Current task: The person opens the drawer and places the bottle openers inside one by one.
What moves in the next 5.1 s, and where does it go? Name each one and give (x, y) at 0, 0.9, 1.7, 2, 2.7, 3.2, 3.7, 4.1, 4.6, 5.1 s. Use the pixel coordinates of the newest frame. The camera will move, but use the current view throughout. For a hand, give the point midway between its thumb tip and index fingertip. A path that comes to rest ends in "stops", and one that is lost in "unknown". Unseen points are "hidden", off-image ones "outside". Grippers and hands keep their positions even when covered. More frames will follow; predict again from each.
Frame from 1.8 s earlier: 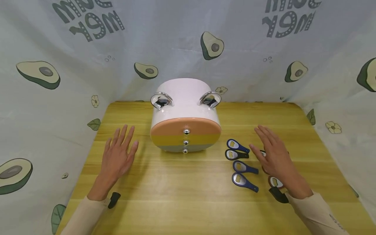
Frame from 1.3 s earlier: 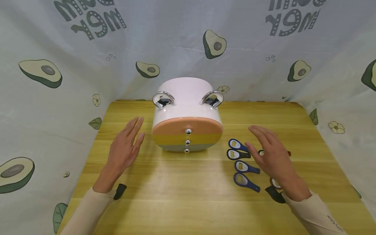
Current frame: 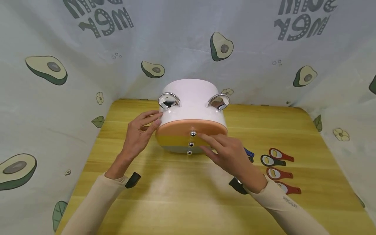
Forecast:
orange drawer: (192, 129) (191, 130) (192, 136) (192, 138) (193, 142) stops
right hand: (207, 143) (197, 138) (199, 152) (199, 157) (199, 167) (213, 172) (237, 176) (247, 178) (251, 187) (248, 190)

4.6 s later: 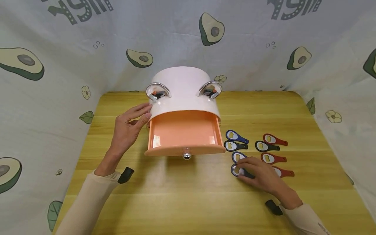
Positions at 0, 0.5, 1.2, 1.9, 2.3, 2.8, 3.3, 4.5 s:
blue bottle opener: (242, 172) (241, 174) (244, 160) (239, 132) (218, 127) (182, 127) (167, 133) (169, 134)
right hand: (245, 175) (243, 179) (245, 162) (239, 138) (217, 133) (183, 135) (168, 139) (217, 126)

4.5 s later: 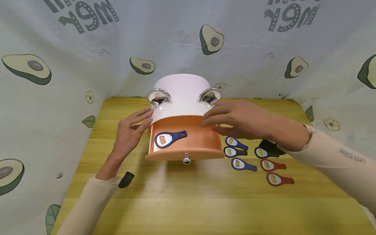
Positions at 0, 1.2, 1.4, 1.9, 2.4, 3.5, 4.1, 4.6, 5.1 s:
red bottle opener: (279, 180) (279, 180) (279, 180) (279, 180) (277, 176) (274, 173) (267, 155) (259, 140) (236, 130)
right hand: (216, 130) (260, 148) (268, 154) (275, 174) (278, 183) (276, 178) (271, 160) (259, 146) (237, 137)

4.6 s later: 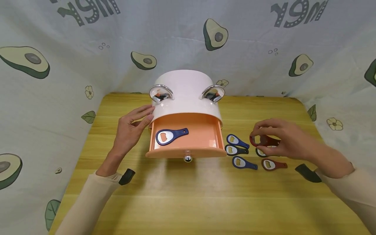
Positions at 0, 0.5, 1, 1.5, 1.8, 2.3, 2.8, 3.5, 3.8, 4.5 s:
orange drawer: (187, 137) (187, 137) (187, 137) (187, 137) (187, 137) (187, 137) (187, 136) (186, 129) (186, 125) (186, 122)
red bottle opener: (263, 140) (241, 129) (212, 131) (202, 133) (199, 137) (199, 137) (199, 137) (199, 137) hidden hidden
right hand: (262, 145) (241, 136) (214, 140) (206, 142) (212, 136) (214, 156) (195, 164) (192, 142) (193, 133) (197, 135)

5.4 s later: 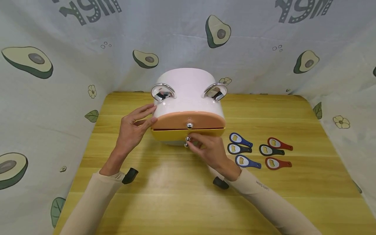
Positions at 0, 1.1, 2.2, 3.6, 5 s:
yellow drawer: (187, 135) (189, 145) (188, 149) stops
blue bottle opener: (247, 162) (247, 162) (247, 162) (246, 164) (246, 143)
right hand: (195, 141) (195, 164) (217, 181) (249, 170) (247, 148)

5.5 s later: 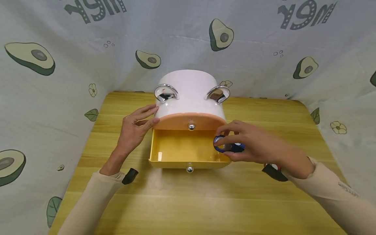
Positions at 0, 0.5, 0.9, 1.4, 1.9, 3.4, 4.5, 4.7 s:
blue bottle opener: (227, 146) (184, 151) (169, 150) (170, 156) stops
right hand: (226, 152) (184, 159) (169, 157) (170, 155) (193, 152) (266, 157) (277, 172) (276, 172)

